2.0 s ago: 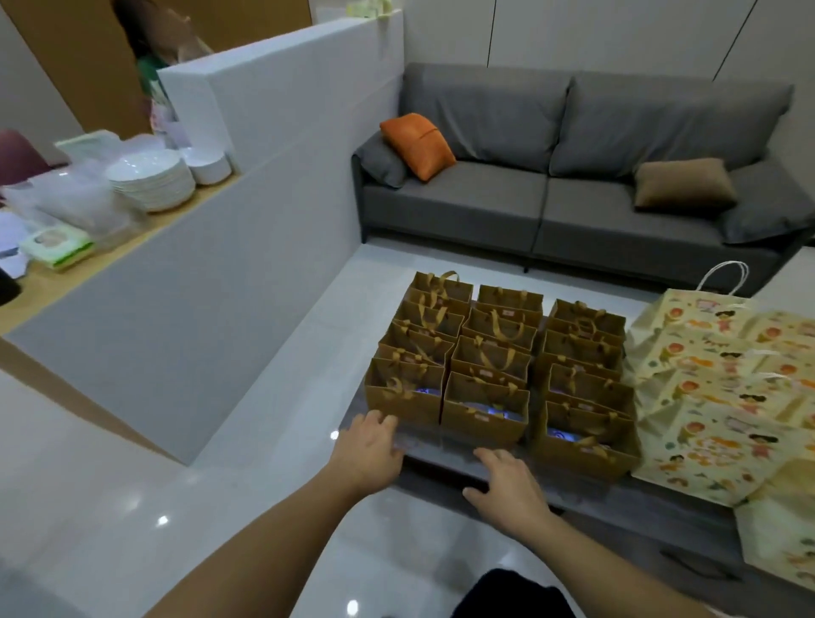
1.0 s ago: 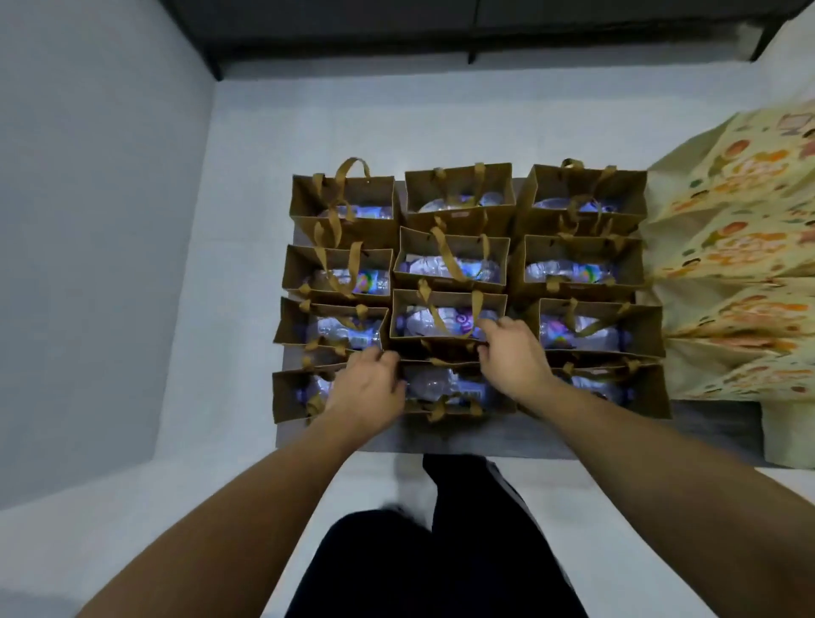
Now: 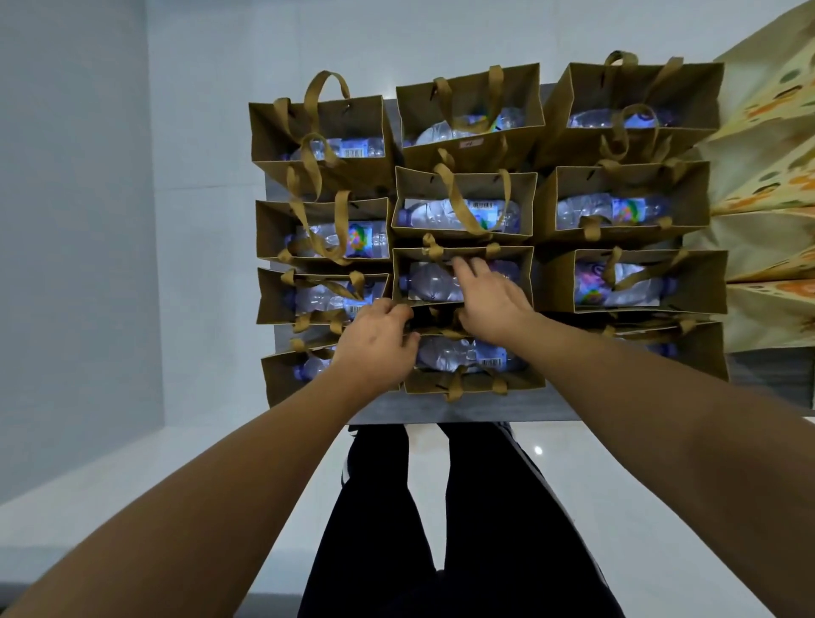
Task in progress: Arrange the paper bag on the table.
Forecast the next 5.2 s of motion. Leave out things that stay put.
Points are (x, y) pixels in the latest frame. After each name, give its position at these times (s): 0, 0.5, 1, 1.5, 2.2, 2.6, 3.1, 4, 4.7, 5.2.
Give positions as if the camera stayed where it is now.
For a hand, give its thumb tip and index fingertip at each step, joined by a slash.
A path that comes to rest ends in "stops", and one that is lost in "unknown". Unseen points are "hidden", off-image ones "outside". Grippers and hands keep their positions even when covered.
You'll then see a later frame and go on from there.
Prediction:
brown paper bag with water bottle: (452, 280) (458, 277) (446, 302) (444, 342) hidden outside outside outside outside (234, 10)
brown paper bag with water bottle: (322, 143) (322, 143) (322, 143) (322, 143) (322, 143) (322, 143) (322, 143) (324, 134) (176, 28) outside
left hand: (415, 327)/(410, 310) (418, 324)/(413, 306) (409, 270)/(404, 243) outside unknown
right hand: (466, 312)/(456, 261) (461, 308)/(462, 301) (460, 295)/(474, 306) unknown

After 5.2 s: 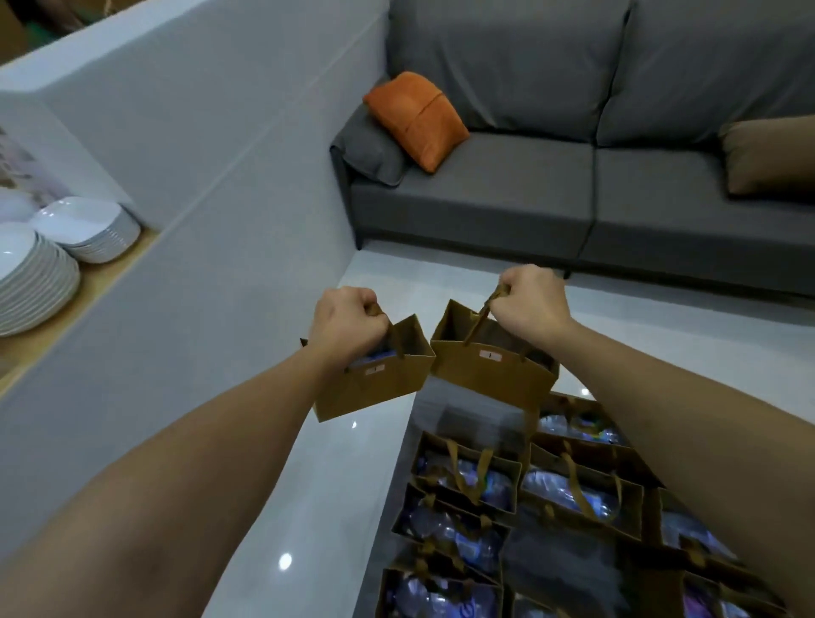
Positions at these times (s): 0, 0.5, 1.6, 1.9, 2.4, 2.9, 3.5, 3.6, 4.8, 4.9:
brown paper bag with water bottle: (493, 359) (453, 405) (460, 406) stops
brown paper bag with water bottle: (371, 373) (343, 424) (468, 466) (577, 551) (625, 588) (619, 582) (600, 564) stops
left hand: (377, 318)/(376, 326) (338, 380)/(330, 389) (507, 432)/(499, 450) (641, 532)/(634, 551) (678, 595)/(678, 611) (659, 599)/(647, 597) outside outside outside outside
right hand: (503, 304)/(496, 308) (462, 373)/(457, 379) (563, 462)/(581, 438) (675, 558)/(681, 541) outside outside outside outside outside outside

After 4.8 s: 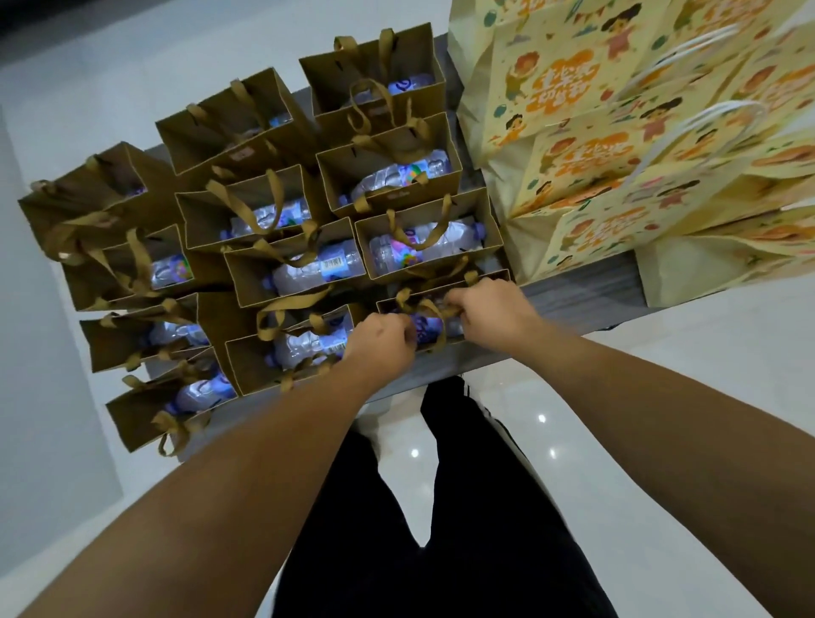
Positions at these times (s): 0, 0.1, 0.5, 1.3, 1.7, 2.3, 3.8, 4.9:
brown paper bag with water bottle: (439, 316) (438, 315) (445, 316) (470, 350) (316, 290) (132, 251) (143, 197) outside
brown paper bag with water bottle: (138, 268) (138, 268) (138, 268) (138, 268) (138, 268) (138, 268) (99, 271) outside
left hand: (411, 334)/(411, 333) (409, 336)/(408, 335) (407, 343)/(410, 345) (377, 409)/(394, 297) outside outside (45, 259)/(37, 248) outside
right hand: (463, 317)/(447, 302) (463, 317)/(449, 298) (456, 328)/(459, 316) (428, 394)/(405, 416) unknown

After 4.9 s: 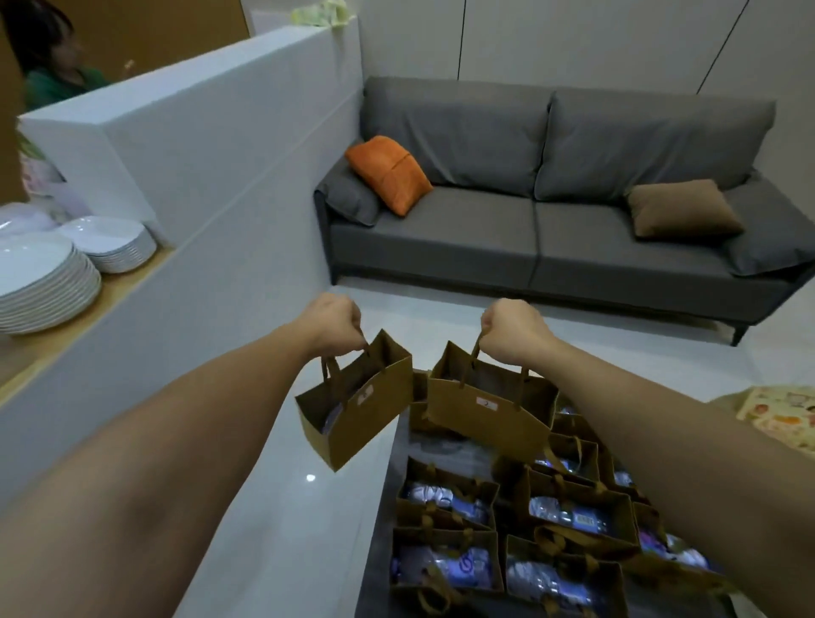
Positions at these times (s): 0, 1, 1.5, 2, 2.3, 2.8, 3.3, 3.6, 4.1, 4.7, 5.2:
brown paper bag with water bottle: (492, 405) (444, 416) (448, 446) (455, 446) stops
brown paper bag with water bottle: (357, 401) (338, 456) (341, 459) (384, 429) (469, 396) (717, 542) outside outside outside stops
left hand: (359, 339)/(353, 341) (338, 424)/(327, 428) (340, 426)/(335, 429) (395, 377)/(392, 381) (513, 353)/(514, 356) outside outside outside outside/(716, 595) (682, 545)/(663, 536) (660, 520)/(645, 508)
right hand: (495, 340)/(490, 347) (441, 388)/(442, 387) (441, 417)/(446, 425) (452, 388)/(452, 378) (542, 374)/(546, 375) outside outside outside (734, 591)/(718, 563) (687, 503)/(689, 493) (696, 481)/(687, 459)

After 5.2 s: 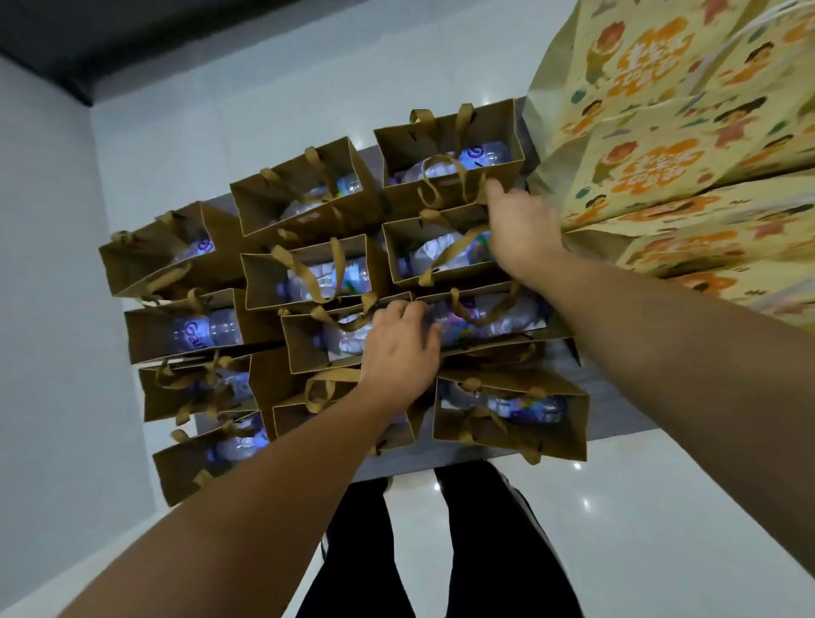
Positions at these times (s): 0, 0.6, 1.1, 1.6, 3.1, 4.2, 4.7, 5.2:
brown paper bag with water bottle: (443, 246) (450, 242) (528, 222) (116, 471) outside (180, 340) (184, 328) (182, 326)
left hand: (435, 319)/(427, 302) (430, 303)/(416, 284) (513, 239)/(484, 101) unknown
right hand: (506, 224)/(495, 193) (489, 211)/(489, 222) (521, 54)/(539, 86) unknown

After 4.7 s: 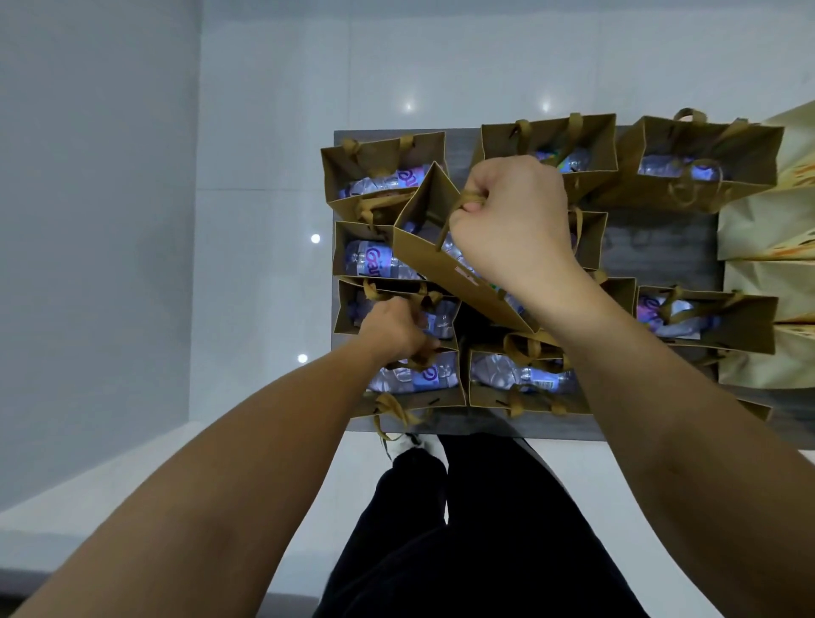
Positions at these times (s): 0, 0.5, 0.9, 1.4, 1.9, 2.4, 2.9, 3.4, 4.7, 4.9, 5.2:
brown paper bag with water bottle: (456, 257) (464, 250) (471, 248) (484, 275) (358, 476) (184, 573) (271, 444) (306, 370) (358, 433) stops
brown paper bag with water bottle: (401, 313) (394, 310) (393, 310) (403, 313) (321, 320) (198, 391) (214, 425) (237, 397) outside outside (643, 570)
left hand: (438, 344)/(420, 326) (459, 327)/(444, 308) (448, 303)/(442, 311) (410, 310)/(402, 315) (323, 294)/(303, 307) (165, 363)/(150, 386) (196, 411)/(175, 432) (214, 383)/(203, 401) unknown
right hand: (475, 205)/(475, 217) (477, 200)/(482, 213) (480, 203)/(485, 214) (486, 217)/(495, 231) (431, 213)/(408, 251) (300, 308)/(277, 347) (310, 332)/(306, 348) (352, 324)/(346, 330) unknown

